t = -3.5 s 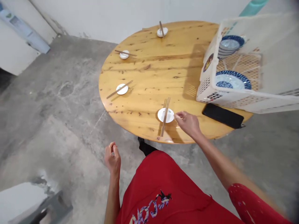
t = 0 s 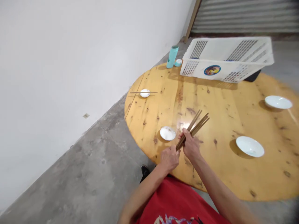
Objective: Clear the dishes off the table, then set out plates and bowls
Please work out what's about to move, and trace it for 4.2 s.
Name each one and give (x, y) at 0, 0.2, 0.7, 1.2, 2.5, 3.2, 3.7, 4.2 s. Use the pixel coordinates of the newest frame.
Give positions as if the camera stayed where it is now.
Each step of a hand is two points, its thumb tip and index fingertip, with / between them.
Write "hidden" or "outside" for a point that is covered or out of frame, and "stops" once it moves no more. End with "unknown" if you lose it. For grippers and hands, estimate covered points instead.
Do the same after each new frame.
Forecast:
wooden chopsticks: (192, 131) (192, 124) (192, 117) (188, 122) (177, 116) (197, 131) (229, 146) outside
wooden chopsticks: (144, 93) (144, 93) (144, 93) (147, 91) (174, 115) hidden hidden hidden
small white saucer: (145, 93) (145, 93) (145, 93) (145, 93) (145, 93) (146, 90) (165, 123) hidden
right hand: (181, 127)/(181, 134) (182, 121)/(180, 127) (180, 112)/(184, 124) (176, 113)/(173, 121) (171, 108)/(168, 117) (186, 124)/(187, 134) (211, 138)/(211, 146) outside

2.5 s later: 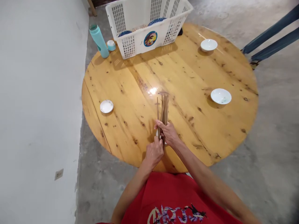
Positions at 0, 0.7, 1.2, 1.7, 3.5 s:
wooden chopsticks: (164, 118) (196, 125) (233, 123) outside outside
small white saucer: (107, 106) (107, 106) (156, 131) hidden (211, 97)
small white saucer: (165, 136) (165, 136) (165, 136) hidden (217, 97)
left hand: (161, 142)/(161, 142) (102, 110)/(106, 112) (148, 130)/(148, 134) unknown
right hand: (156, 119)/(158, 127) (182, 125)/(187, 132) (213, 125)/(216, 132) outside outside

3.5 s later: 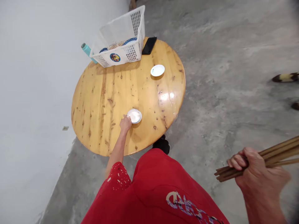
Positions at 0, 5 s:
wooden chopsticks: (264, 159) (131, 40)
small white saucer: (134, 116) (152, 49)
shallow white bowl: (135, 118) (160, 74)
left hand: (129, 117)/(127, 117) (155, 68)/(158, 77)
right hand: (236, 147)/(248, 156) (129, 39)/(131, 40)

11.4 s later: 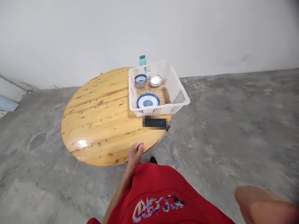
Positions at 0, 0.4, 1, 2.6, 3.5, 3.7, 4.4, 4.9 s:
blue and white patterned plate: (148, 102) (148, 102) (148, 102) (132, 87) (109, 138) stops
left hand: (142, 146)/(145, 148) (118, 140)/(121, 139) (127, 98)/(130, 100) (116, 89)/(115, 91) (101, 136)/(101, 136) (102, 135)/(103, 135) (100, 133)/(101, 133) (100, 133)/(101, 134)

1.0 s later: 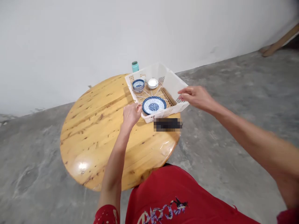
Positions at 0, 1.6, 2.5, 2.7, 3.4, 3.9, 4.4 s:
blue and white patterned plate: (154, 106) (141, 94) (123, 155) (124, 154) (122, 152) stops
left hand: (139, 107)/(141, 108) (123, 100)/(122, 102) (111, 155)/(112, 155) (112, 154)/(114, 153) (110, 151)/(111, 151) (110, 152)/(112, 153) (109, 152)/(110, 154)

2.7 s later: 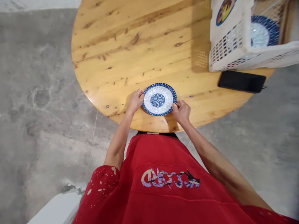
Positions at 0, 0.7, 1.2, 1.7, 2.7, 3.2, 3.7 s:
blue and white patterned plate: (158, 100) (157, 97) stops
left hand: (142, 96)/(144, 96) (141, 92)/(143, 92) (140, 93)/(142, 94) (139, 93)/(141, 95) (139, 92)/(140, 96) (149, 61)/(148, 63) (264, 3)/(261, 2)
right hand: (173, 104)/(173, 105) (171, 99)/(170, 100) (170, 100)/(169, 101) (170, 99)/(168, 101) (169, 97)/(167, 101) outside/(296, 36) (282, 28)/(293, 25)

